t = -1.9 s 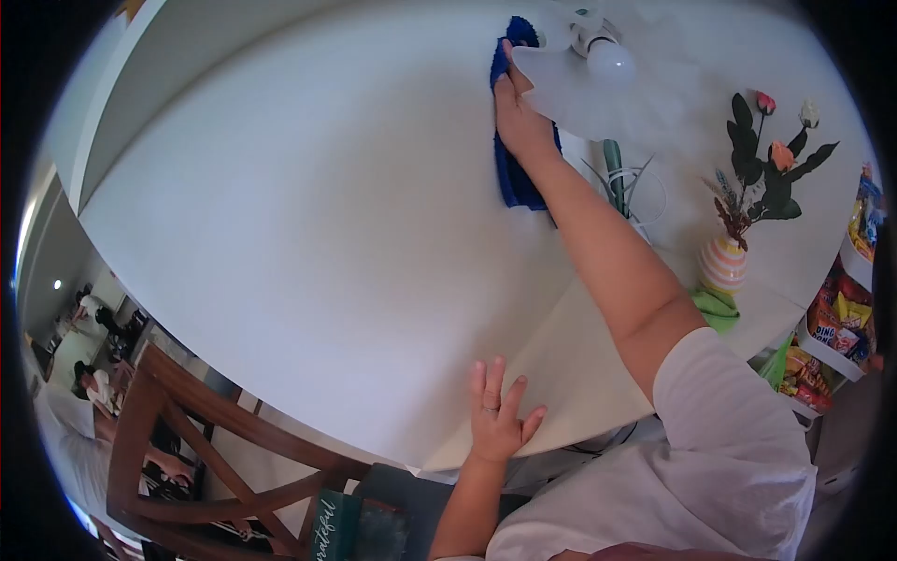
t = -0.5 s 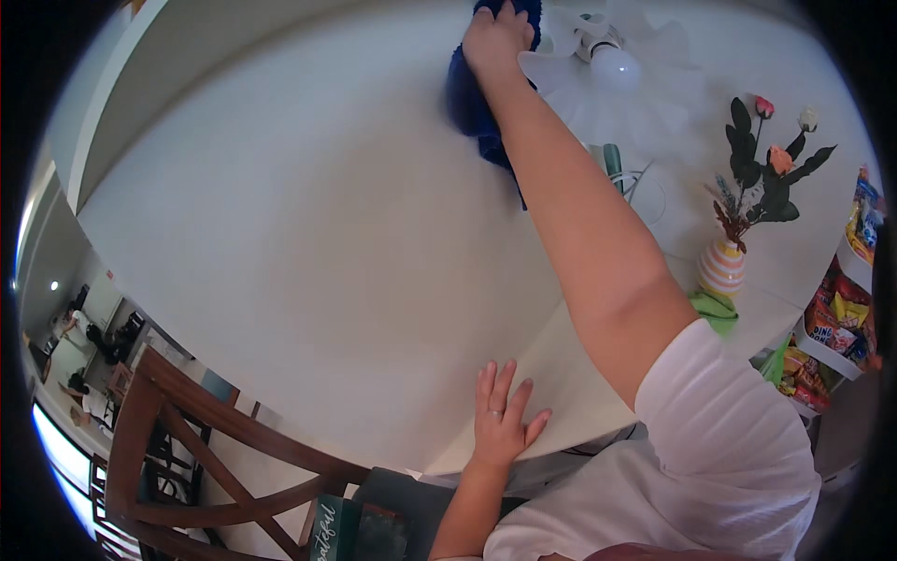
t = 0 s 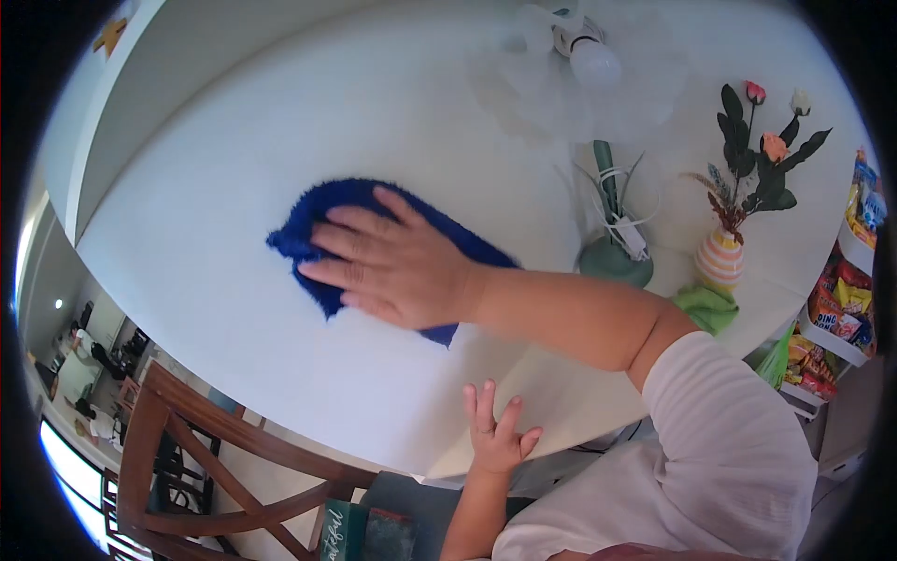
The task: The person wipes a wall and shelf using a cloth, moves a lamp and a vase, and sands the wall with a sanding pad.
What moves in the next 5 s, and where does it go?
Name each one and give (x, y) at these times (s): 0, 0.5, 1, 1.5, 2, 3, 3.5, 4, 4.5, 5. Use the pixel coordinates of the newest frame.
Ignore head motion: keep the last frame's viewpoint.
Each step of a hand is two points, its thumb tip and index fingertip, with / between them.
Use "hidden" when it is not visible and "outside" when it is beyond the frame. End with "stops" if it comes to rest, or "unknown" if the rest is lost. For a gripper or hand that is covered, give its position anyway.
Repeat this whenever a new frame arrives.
blue cloth: (367, 238) (506, 164) (535, 168) (539, 152) (534, 93) (516, 115) (531, 169) (542, 191) (550, 198) (554, 208)
left hand: (540, 430)/(517, 396) (552, 419)/(530, 388) (552, 417)/(531, 387) (549, 413)/(528, 384) (548, 410)/(527, 382) (550, 414)/(530, 387) (553, 410)/(535, 383) (548, 400)/(530, 374) stops
right hand: (356, 299)/(309, 271) (489, 116)/(491, 79) (519, 88)/(526, 69) (520, 72)/(527, 50) (537, 28)/(533, 11) (504, 54)/(508, 30) (522, 91)/(541, 76) (546, 110)/(551, 105) (552, 128)/(559, 115) (559, 146)/(571, 133)

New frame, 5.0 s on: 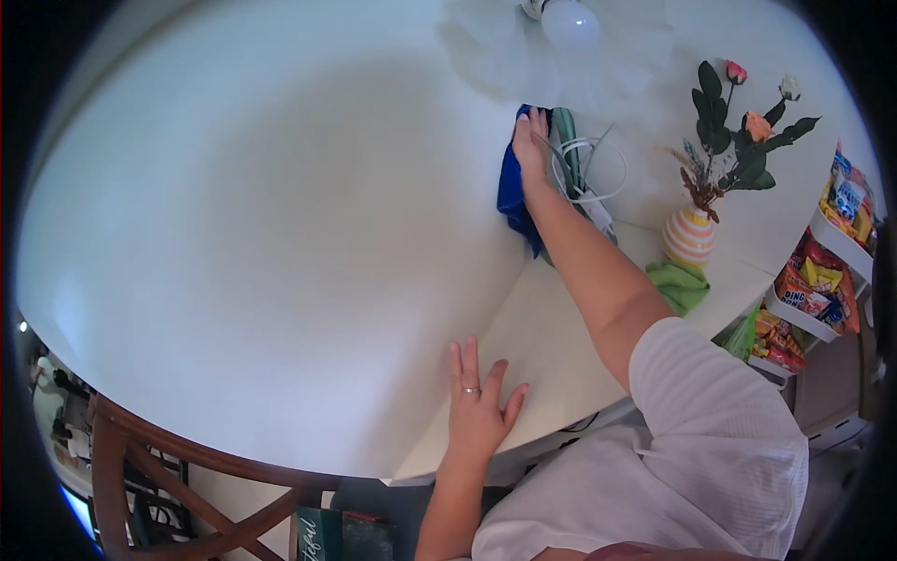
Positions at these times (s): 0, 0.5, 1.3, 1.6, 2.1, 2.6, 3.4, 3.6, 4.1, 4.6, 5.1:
blue cloth: (513, 182) (517, 187) (521, 209) (522, 213) (522, 223) (520, 245) (535, 361) stops
green flower-shaped lamp: (569, 154) (569, 154) (569, 154) (569, 154) (569, 154) (569, 154) (569, 154) (569, 154) (576, 164) (590, 166) (600, 168)
left hand: (521, 389)/(503, 365) (522, 384)/(505, 362) (521, 385)/(506, 363) (521, 386)/(505, 363) (517, 387)/(503, 364) (517, 383)/(502, 364) (516, 334)/(516, 320) stops
right hand: (520, 117)/(532, 104) (526, 129)/(537, 114) (531, 155)/(542, 141) (533, 162)/(542, 151) (536, 170)/(546, 161) (529, 197)/(537, 191) (614, 173)/(627, 162) (583, 174)/(612, 155) (566, 178)/(590, 154) (579, 176)/(602, 154) (591, 178)/(615, 154)

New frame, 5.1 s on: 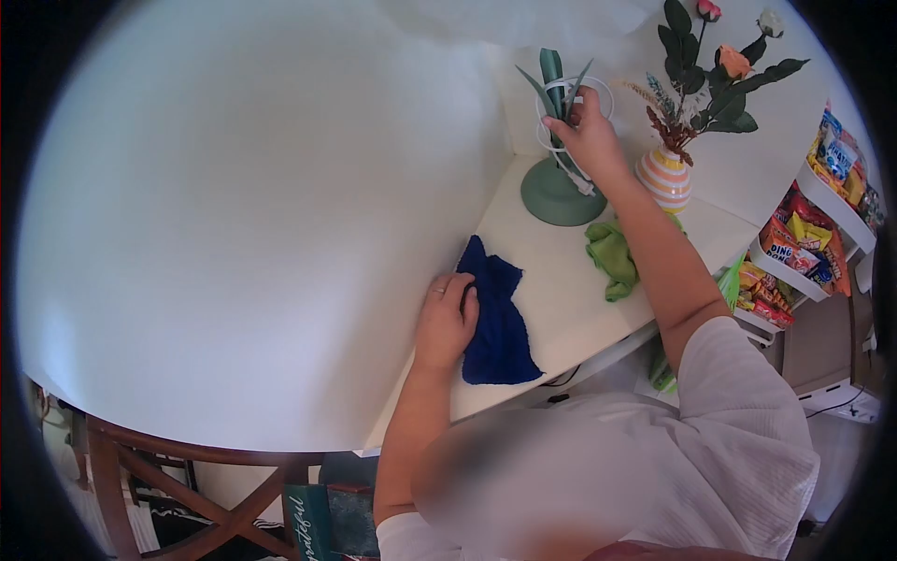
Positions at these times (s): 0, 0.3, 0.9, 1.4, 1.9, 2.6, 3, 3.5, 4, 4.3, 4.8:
blue cloth: (495, 317) (494, 317) (495, 320) (475, 252) (396, 118) (476, 144) (487, 157) (489, 176) (469, 226) (477, 207) (458, 245)
left hand: (471, 290)/(469, 277) (471, 290)/(468, 277) (474, 291)/(466, 275) (453, 324)/(426, 298) (481, 308)/(468, 288) (506, 305)/(496, 285) (508, 308)/(501, 289) (504, 306)/(499, 292) (466, 297)/(453, 277) (470, 303)/(454, 283) (475, 316)/(453, 292)
right hand: (546, 121)/(573, 95) (547, 124)/(576, 97) (567, 177)/(586, 122) (489, 209)/(475, 158) (382, 130)/(398, 52) (469, 109)/(488, 74) (486, 124)/(501, 99) (493, 132)/(507, 121) (463, 202)/(479, 200) (482, 152)/(500, 152) (444, 198)/(466, 171)

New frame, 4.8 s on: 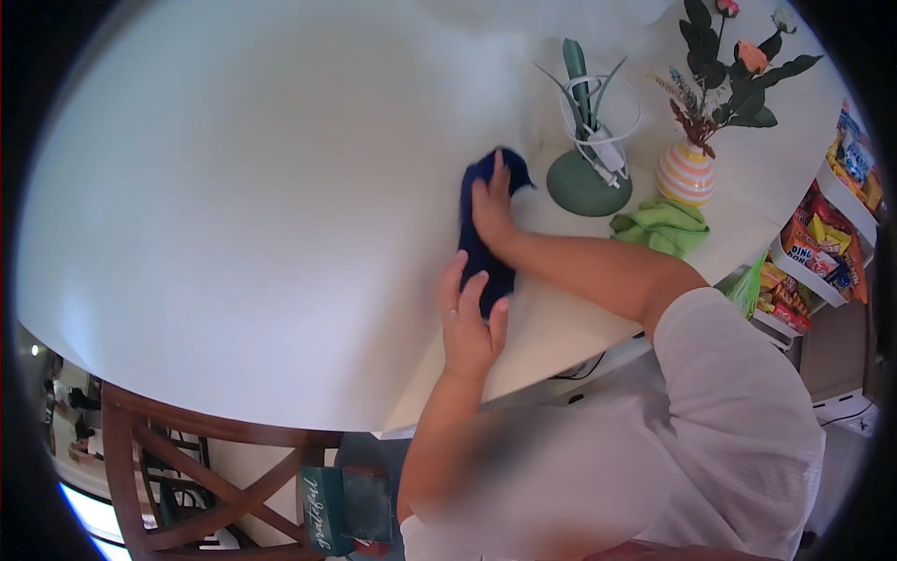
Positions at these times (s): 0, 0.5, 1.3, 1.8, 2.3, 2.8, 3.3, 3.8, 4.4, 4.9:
blue cloth: (485, 231) (487, 149) (512, 137) (506, 243) (481, 303) (515, 356) (644, 299) (661, 276) stops
green flower-shaped lamp: (582, 104) (582, 104) (582, 104) (582, 104) (582, 104) (582, 104) (582, 104) (578, 99) (558, 105) (502, 160)
left hand: (501, 298)/(480, 273) (514, 288)/(501, 265) (513, 287)/(499, 261) (483, 328)/(442, 285) (380, 387)/(345, 349) (383, 380)/(349, 342) (589, 177)/(544, 148) (609, 118)/(571, 103) (580, 127)/(560, 113) (533, 182)/(525, 175)
right hand: (472, 184)/(494, 159) (484, 114)/(502, 90) (512, 99)/(527, 93) (533, 181)/(495, 198) (466, 341)/(470, 295) (534, 402)/(503, 365) (646, 297)/(651, 295) (669, 260)/(658, 262) (668, 253)/(655, 255) (672, 253)/(656, 249)

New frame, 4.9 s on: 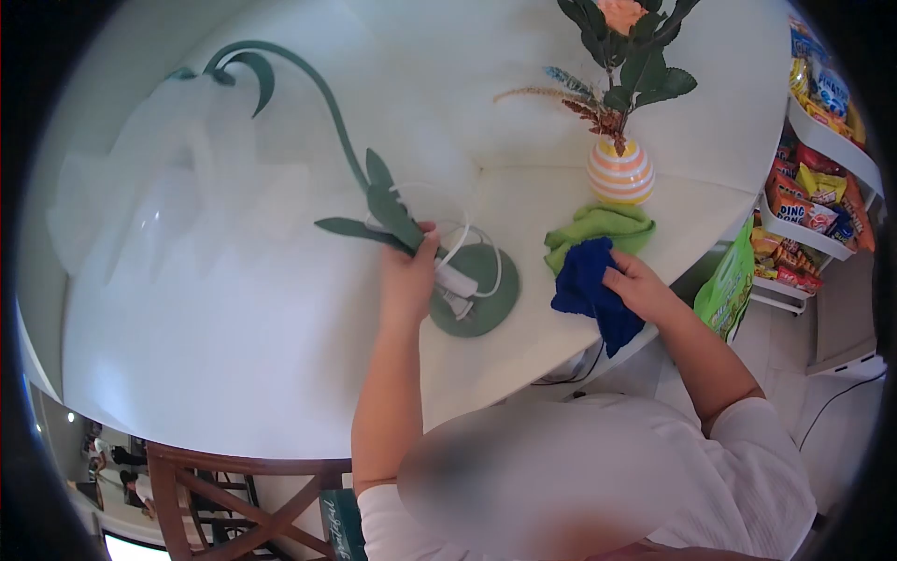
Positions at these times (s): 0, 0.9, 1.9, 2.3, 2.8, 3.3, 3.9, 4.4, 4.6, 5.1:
blue cloth: (594, 290) (599, 269) (526, 257) (541, 236) (537, 239) (547, 245) (599, 205) (594, 194) (578, 190) (590, 187)
green flower-shaped lamp: (397, 224) (387, 266) stops
left hand: (432, 235)/(428, 227) (376, 318)/(344, 305) (585, 268)/(560, 233) (579, 238)/(567, 222) (550, 229)/(547, 212) (562, 244)/(568, 232) (616, 197)/(610, 178) (615, 190)/(603, 166) (592, 187)/(588, 166) (614, 188)/(608, 174)
right hand: (596, 269)/(582, 265) (601, 240)/(583, 230) (616, 194)/(632, 131) (619, 203)/(630, 134) (624, 202)/(634, 137) (623, 200)/(629, 134) (622, 202)/(631, 136) (619, 197)/(630, 134) (627, 198)/(631, 138) (623, 197)/(630, 146)

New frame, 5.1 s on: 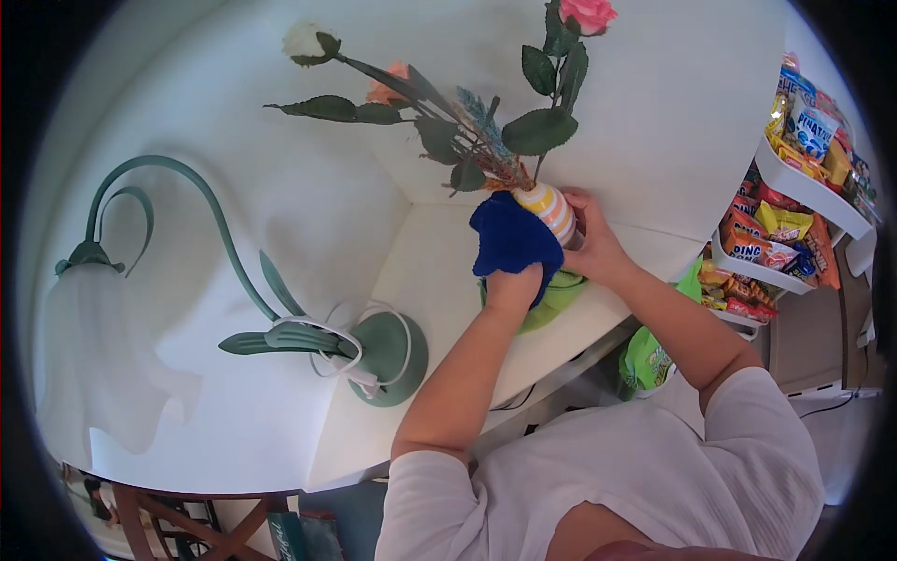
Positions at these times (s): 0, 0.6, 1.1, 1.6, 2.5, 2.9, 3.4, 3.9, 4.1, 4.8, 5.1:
blue cloth: (514, 241) (514, 241) (517, 243) (514, 243) (487, 265) (494, 254) (490, 271) (509, 290) (517, 291) (508, 292) (501, 287)
striped vase with artificial roses: (547, 213) (549, 218) (550, 217) (544, 217) (509, 218) (509, 213) (507, 215) (467, 232) (445, 240) (404, 263) (404, 267)
left hand: (540, 243)/(535, 227) (541, 242)/(531, 220) (545, 243)/(528, 212) (542, 243)/(529, 222) (516, 266)/(512, 257) (520, 252)/(506, 237) (519, 265)/(508, 244) (537, 287)/(532, 256) (543, 297)/(544, 266) (536, 297)/(534, 268) (529, 282)/(523, 255)
right hand: (550, 252)/(564, 196) (557, 254)/(566, 199) (557, 256)/(568, 197) (556, 254)/(555, 196) (529, 265)/(514, 187) (527, 261)/(514, 185) (508, 246)/(513, 186) (469, 250)/(471, 195) (451, 259)/(446, 206) (423, 285)/(401, 223) (425, 285)/(407, 223)

